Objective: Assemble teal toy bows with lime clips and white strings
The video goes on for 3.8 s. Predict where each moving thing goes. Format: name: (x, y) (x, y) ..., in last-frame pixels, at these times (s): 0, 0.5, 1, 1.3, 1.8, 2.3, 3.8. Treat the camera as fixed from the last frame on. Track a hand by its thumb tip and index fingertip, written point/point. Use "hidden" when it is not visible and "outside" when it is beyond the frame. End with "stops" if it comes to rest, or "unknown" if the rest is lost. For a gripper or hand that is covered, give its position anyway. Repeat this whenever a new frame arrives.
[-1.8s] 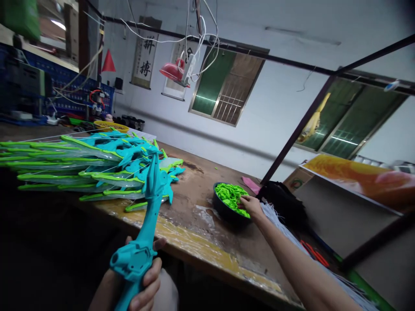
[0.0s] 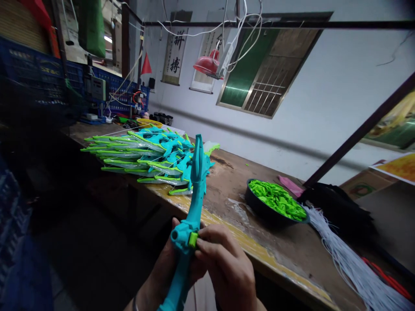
teal toy bow with lime limbs: (184, 238) (199, 264) (211, 255) (219, 254) (216, 252) (215, 254) (212, 253)
lime plastic clip: (193, 240) (214, 267) (219, 263) (215, 257) (216, 258) (212, 261) (210, 258)
left hand: (180, 220)/(201, 230) (192, 231)/(208, 270) unknown
right hand: (202, 248)/(197, 249) (220, 288)/(194, 232) (223, 277)/(206, 230) (213, 267)/(218, 239) (221, 266)/(225, 259) (220, 272)/(223, 268) (217, 273)/(220, 259)

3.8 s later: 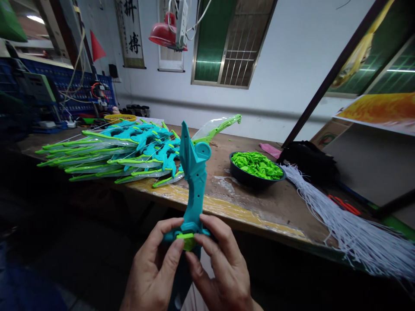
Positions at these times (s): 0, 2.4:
teal toy bow with lime limbs: (188, 235) (147, 248)
lime plastic clip: (186, 241) (142, 246)
left hand: (182, 236)/(183, 224) (186, 244)/(185, 241)
right hand: (195, 252)/(193, 240) (294, 198)/(299, 206)

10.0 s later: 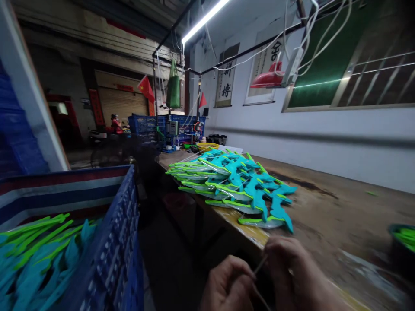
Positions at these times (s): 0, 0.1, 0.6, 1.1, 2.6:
white string: (257, 275) (248, 280) (248, 283) (248, 286) (254, 294)
left hand: (243, 273)/(248, 283) (243, 272)/(242, 289) (248, 279)/(250, 298) (247, 273)/(247, 299) (249, 283)/(251, 303)
right hand: (266, 258)/(259, 254) (261, 269)/(253, 268) (248, 279)/(252, 292) (254, 287)/(250, 299) (266, 289)/(262, 308)

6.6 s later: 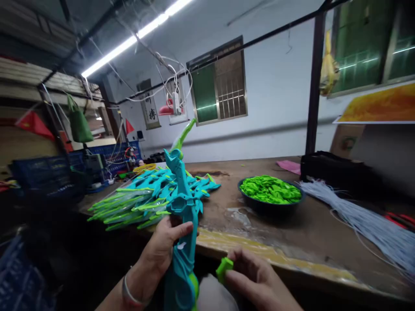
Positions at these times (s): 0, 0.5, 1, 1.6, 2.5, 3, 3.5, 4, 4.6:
teal toy bow with lime limbs: (184, 207) (182, 237) (182, 248) (179, 256) hidden hidden (180, 238) (191, 262) (187, 276)
lime plastic clip: (224, 269) (205, 256) (182, 246) (182, 258) hidden hidden hidden hidden hidden
lime plastic clip: hidden hidden hidden hidden hidden hidden hidden (200, 251) (189, 277)
left hand: (197, 223)/(189, 215) (191, 242)/(191, 236) (188, 253)/(192, 247) (180, 256)/(191, 249) unknown
right hand: (222, 271)/(227, 270) (205, 249)/(204, 249) (186, 245)/(183, 250) (187, 256)/(184, 235) (228, 208)/(230, 211) (251, 192)/(253, 191) (253, 177)/(253, 180) (193, 258)/(203, 255) (190, 280)/(191, 281)

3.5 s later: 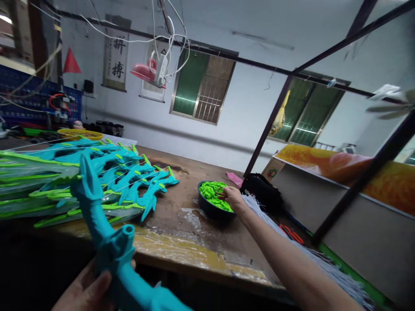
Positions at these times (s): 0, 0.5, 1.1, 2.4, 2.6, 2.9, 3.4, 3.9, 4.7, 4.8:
teal toy bow with lime limbs: (115, 251) (128, 297) outside outside outside outside outside outside outside outside
lime plastic clip: hidden (153, 288) outside outside outside outside outside outside outside outside
left hand: (112, 254)/(110, 237) (129, 308)/(130, 291) outside/(140, 300) outside outside outside outside outside outside outside
right hand: (217, 183)/(216, 185) (139, 306)/(156, 291) outside outside outside outside outside outside outside outside

